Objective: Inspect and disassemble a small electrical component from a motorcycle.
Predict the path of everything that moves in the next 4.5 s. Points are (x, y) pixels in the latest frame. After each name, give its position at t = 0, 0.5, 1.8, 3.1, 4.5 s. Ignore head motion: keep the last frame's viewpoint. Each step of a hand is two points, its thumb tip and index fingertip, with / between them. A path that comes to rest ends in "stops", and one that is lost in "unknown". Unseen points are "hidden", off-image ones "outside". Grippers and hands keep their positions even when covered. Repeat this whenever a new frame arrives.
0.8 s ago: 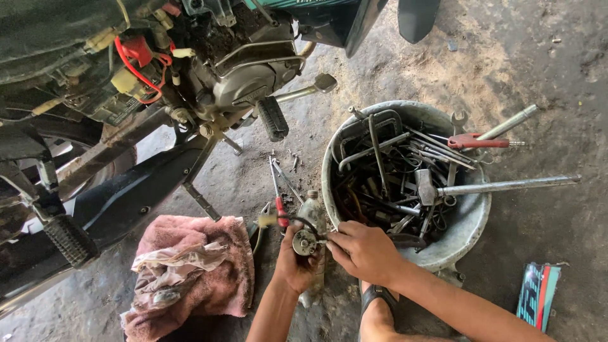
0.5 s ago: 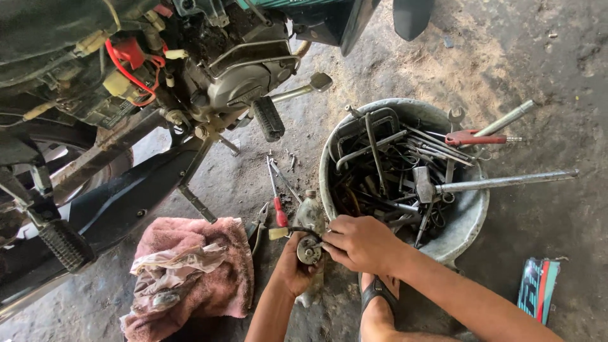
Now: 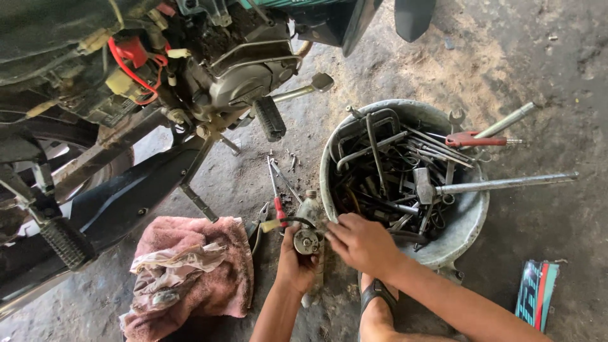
metal starter motor with cable: (306, 241) (314, 244) (299, 240) (291, 246) (313, 240)
small stained whitish rag: (173, 271) (173, 271) (173, 271) (173, 271) (163, 319)
small metal wrench: (324, 229) hidden (328, 230) hidden outside
left hand: (296, 225)/(308, 230) (298, 229)/(310, 231) (289, 225)/(301, 233) (259, 231)/(294, 218) (174, 283)/(166, 272)
right hand: (329, 239)/(330, 225) (323, 237)/(323, 225) (326, 245)/(330, 242) (321, 247)/(323, 236) (316, 251)/(313, 244)

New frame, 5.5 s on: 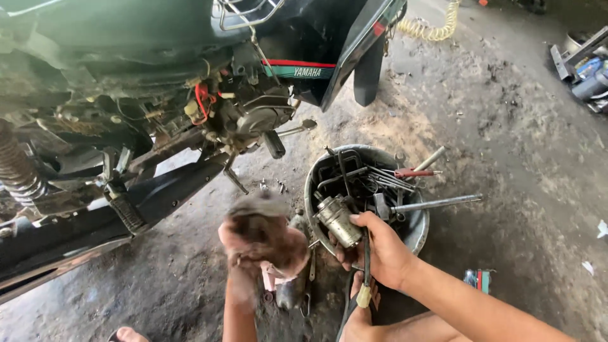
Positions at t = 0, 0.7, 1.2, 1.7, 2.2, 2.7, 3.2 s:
metal starter motor with cable: (338, 221) (352, 224) (359, 220) (359, 212) (367, 202) (373, 199) (374, 198)
pink towel: (271, 247) (282, 265) (287, 247) (316, 261) stops
small stained whitish rag: (258, 223) (268, 264) (272, 254) (319, 235) (304, 208) (285, 215) (297, 239)
left hand: (225, 256)/(234, 240) (256, 239)/(260, 223) (282, 241)/(281, 226) (302, 219)/(309, 212) (311, 217)/(289, 205) (304, 223)/(299, 204) (311, 209)/(313, 205)
right hand: (354, 219)/(333, 239) (369, 221)/(351, 235) (373, 217)/(356, 229) (372, 209)/(357, 218) (380, 201)/(365, 210) (387, 197)/(372, 205) (387, 197)/(372, 205)

